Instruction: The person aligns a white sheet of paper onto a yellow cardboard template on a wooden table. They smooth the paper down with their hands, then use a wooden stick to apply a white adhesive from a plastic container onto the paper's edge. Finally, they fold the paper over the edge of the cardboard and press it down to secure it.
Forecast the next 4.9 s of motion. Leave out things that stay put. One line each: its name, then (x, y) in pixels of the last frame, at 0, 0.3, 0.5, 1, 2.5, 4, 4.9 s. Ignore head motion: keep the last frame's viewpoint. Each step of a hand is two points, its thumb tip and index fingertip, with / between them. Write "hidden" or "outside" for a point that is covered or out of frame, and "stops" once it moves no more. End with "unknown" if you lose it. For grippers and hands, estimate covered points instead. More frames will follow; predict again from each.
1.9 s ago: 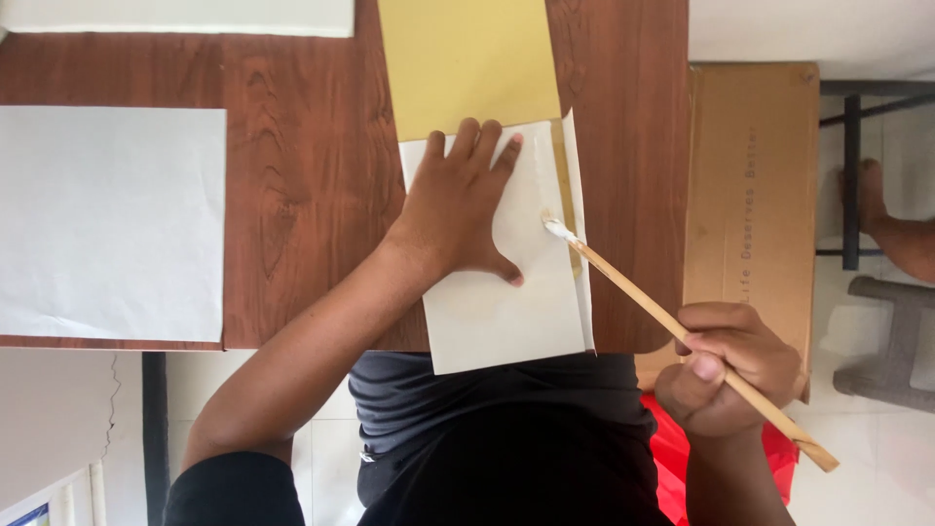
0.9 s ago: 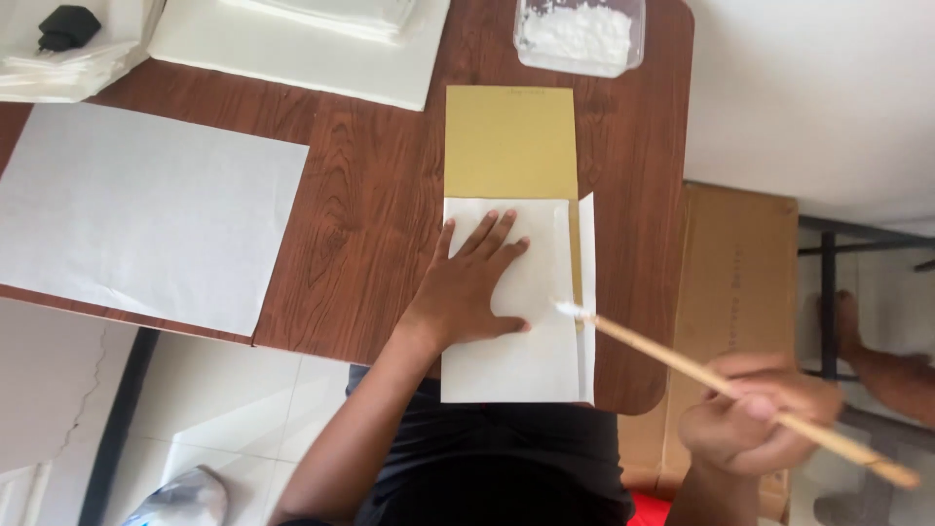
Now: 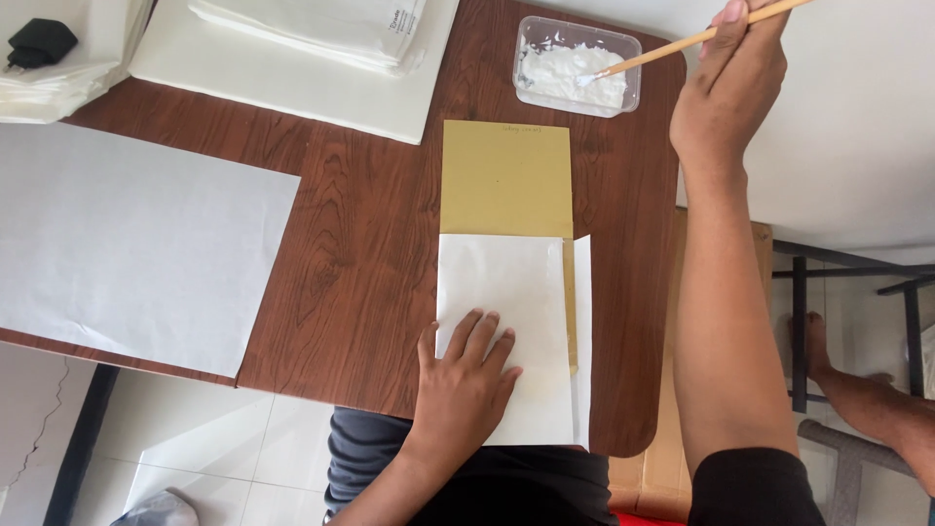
wooden glue stick: (698, 38) (745, 39) (788, 100) (711, 516) outside (747, 468) outside
left hand: (515, 366)/(508, 337) (515, 367)/(510, 336) (519, 373)/(512, 338) (521, 375)/(509, 337) (525, 376)/(512, 336) (538, 384)/(513, 336) (538, 384)/(513, 336)
right hand: (744, 12)/(724, 14) (785, 24)/(761, 20) (869, 103)/(833, 98) outside outside (803, 507)/(775, 470) outside

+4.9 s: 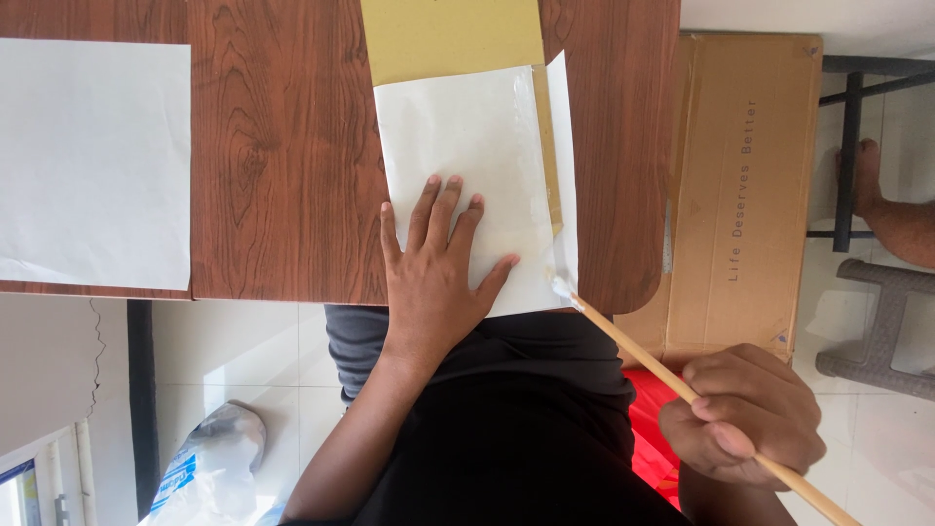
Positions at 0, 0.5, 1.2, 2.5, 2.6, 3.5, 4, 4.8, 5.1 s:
wooden glue stick: (709, 408) (699, 422) (648, 480) outside outside (817, 185) (763, 17) outside outside
left hand: (514, 253)/(478, 204) (514, 254)/(478, 204) (514, 254)/(477, 204) (513, 255)/(472, 203) (513, 257)/(472, 199) (518, 258)/(485, 177) stops
right hand: (746, 439)/(725, 408) (736, 459)/(707, 424) (727, 483)/(700, 441) (702, 477)/(680, 435) (734, 448)/(731, 430) (718, 271)/(695, 256) (713, 155)/(695, 145) (804, 73)/(773, 64) outside

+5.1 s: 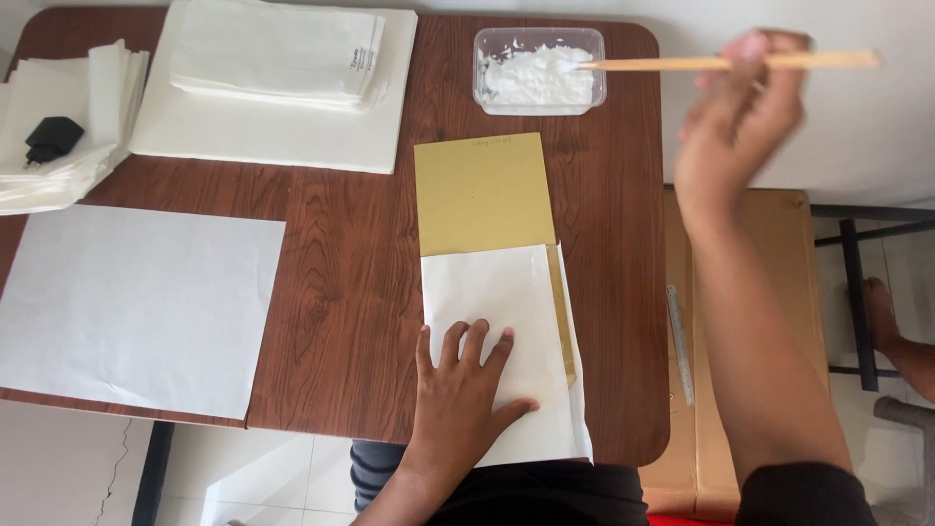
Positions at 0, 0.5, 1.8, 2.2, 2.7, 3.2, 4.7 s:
wooden glue stick: (728, 63) (611, 57) (512, 76) (512, 76) (512, 76) (512, 76) hidden
left hand: (536, 404)/(506, 332) (536, 409)/(505, 335) (500, 311)/(507, 271) (502, 307)/(509, 269) (501, 308)/(509, 266) (500, 309)/(508, 265) (502, 283)/(527, 262)
right hand: (766, 52)/(730, 60) (651, 9)/(638, 51) (564, 301)/(566, 302) (560, 299)/(558, 304) (546, 299)/(547, 301) (545, 300)/(547, 305) (551, 306)/(558, 287)

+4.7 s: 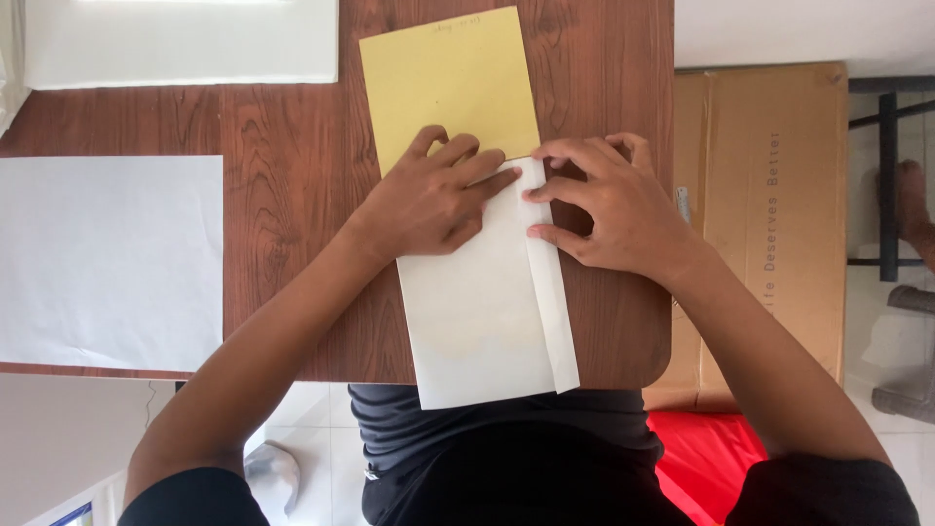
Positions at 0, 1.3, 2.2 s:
left hand: (478, 204)/(505, 178) (538, 282)/(507, 177) (541, 276)/(505, 177)
right hand: (535, 228)/(542, 204) (533, 334)/(531, 209) (540, 377)/(519, 232)

